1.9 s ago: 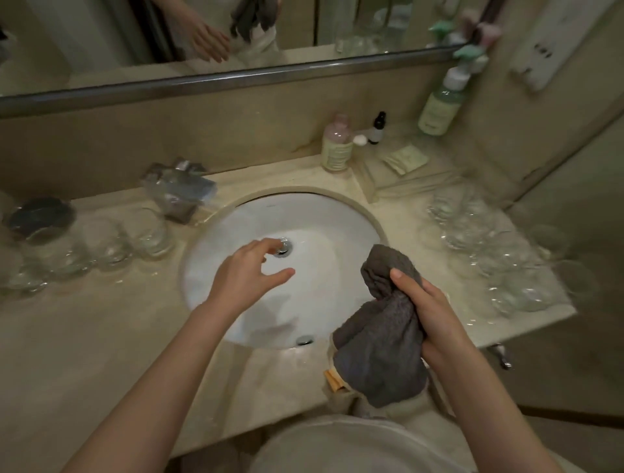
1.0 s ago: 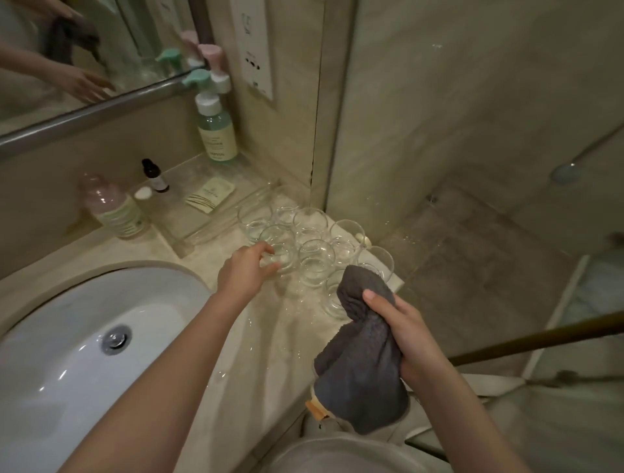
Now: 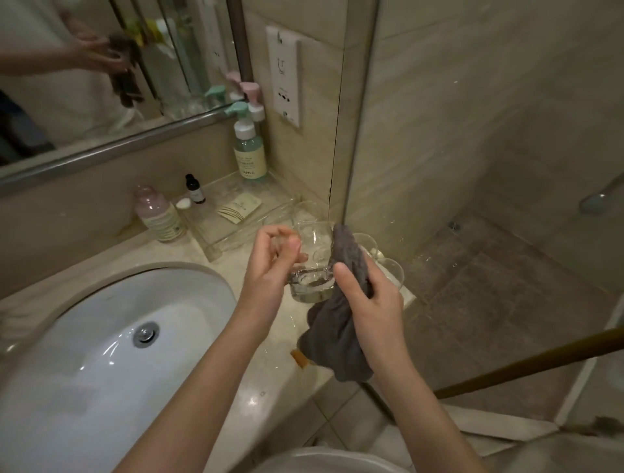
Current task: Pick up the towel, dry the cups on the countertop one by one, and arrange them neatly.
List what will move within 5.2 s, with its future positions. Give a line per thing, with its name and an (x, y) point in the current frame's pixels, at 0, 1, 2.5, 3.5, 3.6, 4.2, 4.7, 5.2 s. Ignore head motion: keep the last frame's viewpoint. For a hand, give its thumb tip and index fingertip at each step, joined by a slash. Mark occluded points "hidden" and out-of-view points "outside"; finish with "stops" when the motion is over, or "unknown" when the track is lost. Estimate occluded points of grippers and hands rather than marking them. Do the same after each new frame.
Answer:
dark gray towel: (338, 317) (301, 346) (329, 338) (355, 316) (357, 319) (360, 305) (392, 280) (411, 343)
clear glass tumbler: (312, 263) (269, 267) (290, 248) (324, 240) (327, 239) (332, 231) (332, 230) (305, 263)
left hand: (301, 229)/(299, 234) (310, 250)/(252, 218) (277, 229)/(252, 190) (332, 203)/(307, 167) (329, 205)/(306, 164) (343, 192)/(299, 164) (360, 278)/(314, 179) (293, 293)/(320, 223)
right hand: (331, 260)/(336, 242) (311, 284)/(308, 239) (350, 258)/(323, 232) (380, 229)/(353, 223) (387, 226)/(360, 224) (397, 222)/(369, 211) (423, 202)/(398, 202) (378, 267)/(348, 282)

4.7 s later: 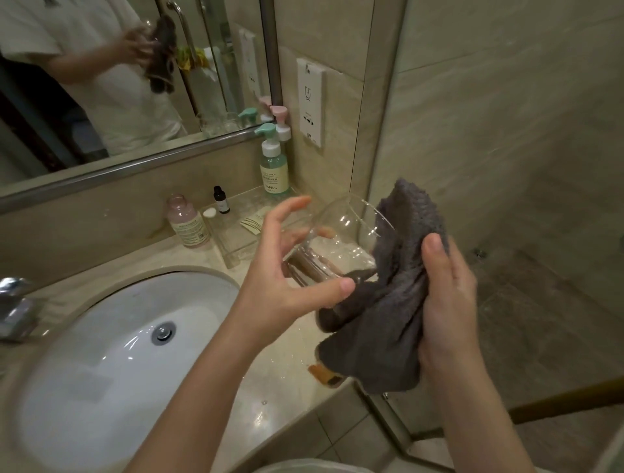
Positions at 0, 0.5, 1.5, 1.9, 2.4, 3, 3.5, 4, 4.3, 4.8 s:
dark gray towel: (387, 297) (398, 359) (355, 381) (376, 387) (369, 397) (253, 437) outside outside outside outside
clear glass tumbler: (338, 246) (308, 280) (296, 327) (313, 331) (303, 348) (202, 387) outside outside outside outside
left hand: (355, 292)/(320, 198) (289, 299)/(321, 238) (287, 332)/(317, 273) (300, 366)/(325, 289) (307, 382)/(337, 297) (202, 450)/(220, 325) outside outside outside outside
right hand: (421, 225)/(398, 223) (370, 282)/(344, 295) (316, 364)/(314, 361) (348, 390)/(324, 366) (339, 373)/(339, 368) (220, 420)/(233, 406) outside outside outside outside

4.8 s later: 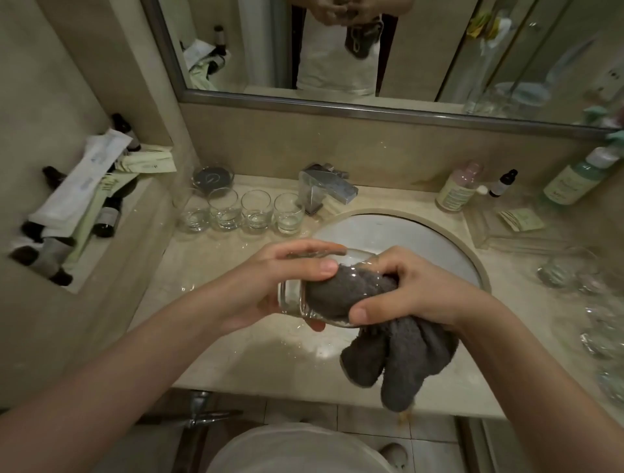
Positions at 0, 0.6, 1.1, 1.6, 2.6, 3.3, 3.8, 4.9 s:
dark gray towel: (392, 334) (371, 333) (371, 343) (352, 321) (261, 326) (262, 326) (266, 327) (295, 327)
clear glass tumbler: (330, 288) (317, 280) (305, 300) (277, 287) (176, 239) (177, 235) (180, 234) (183, 230)
left hand: (341, 284)/(359, 257) (314, 290)/(337, 246) (316, 306)/(343, 270) (287, 273)/(299, 267) (201, 247)/(171, 216) (199, 243)/(166, 221) (200, 242)/(168, 221) (214, 233)/(200, 219)
right hand: (355, 319)/(351, 314) (343, 312)/(344, 311) (339, 342)/(335, 330) (295, 297)/(295, 285) (248, 274)/(246, 277) (251, 275)/(249, 277) (256, 277)/(255, 281) (294, 274)/(289, 280)

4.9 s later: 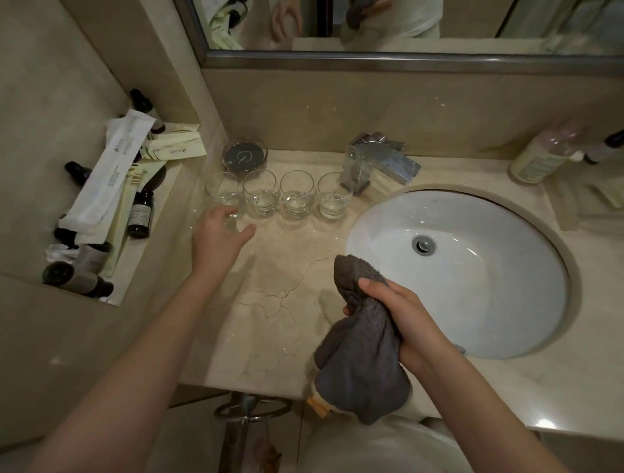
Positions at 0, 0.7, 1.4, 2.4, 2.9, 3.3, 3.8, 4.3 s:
dark gray towel: (361, 346) outside outside outside outside outside outside outside
left hand: (254, 226)/(237, 209) (557, 293)/(543, 263) outside outside outside unknown
right hand: (356, 283)/(347, 287) outside outside outside outside outside unknown

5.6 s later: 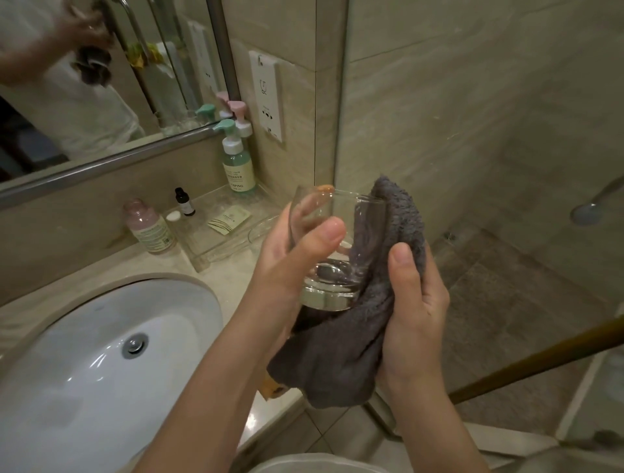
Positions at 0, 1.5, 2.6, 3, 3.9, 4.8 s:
dark gray towel: (353, 317) outside outside outside outside outside
clear glass tumbler: (334, 250) outside outside outside outside outside
left hand: (372, 250)/(343, 196) outside outside outside outside outside
right hand: (388, 242)/(372, 222) outside unknown

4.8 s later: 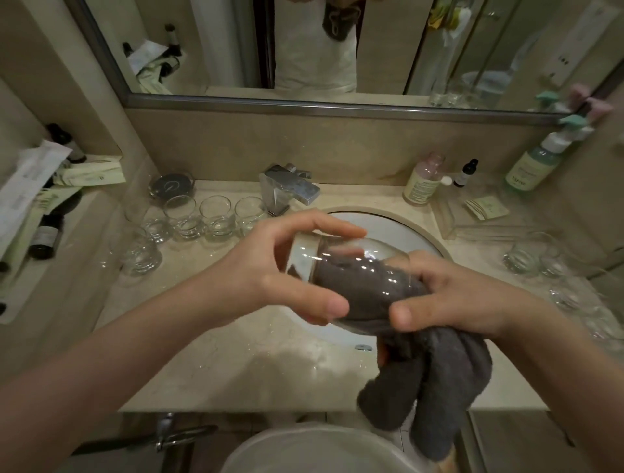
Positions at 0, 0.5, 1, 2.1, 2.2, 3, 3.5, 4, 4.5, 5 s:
dark gray towel: (417, 353) (410, 347) (413, 335) (408, 329) (409, 336) (393, 328) (366, 333) (322, 311) (278, 325) (270, 328)
clear glass tumbler: (349, 281) (347, 273) (346, 264) (355, 269) (358, 269) (332, 269) (297, 284) (236, 259) (190, 255) (176, 248)
left hand: (337, 319)/(368, 242) (343, 293)/(375, 232) (340, 290)/(378, 227) (350, 285)/(371, 232) (348, 314)/(380, 220) (329, 294)/(355, 242) (324, 293)/(331, 280) (256, 259)/(253, 233) (209, 260)/(188, 230) (196, 254)/(169, 225)
right hand: (384, 322)/(352, 310) (381, 318)/(345, 303) (375, 317)/(353, 294) (361, 326)/(372, 305) (376, 312)/(362, 298) (349, 333)/(363, 305) (318, 321)/(325, 308) (300, 266)/(302, 260) (255, 283)/(262, 284) (253, 287)/(254, 285)

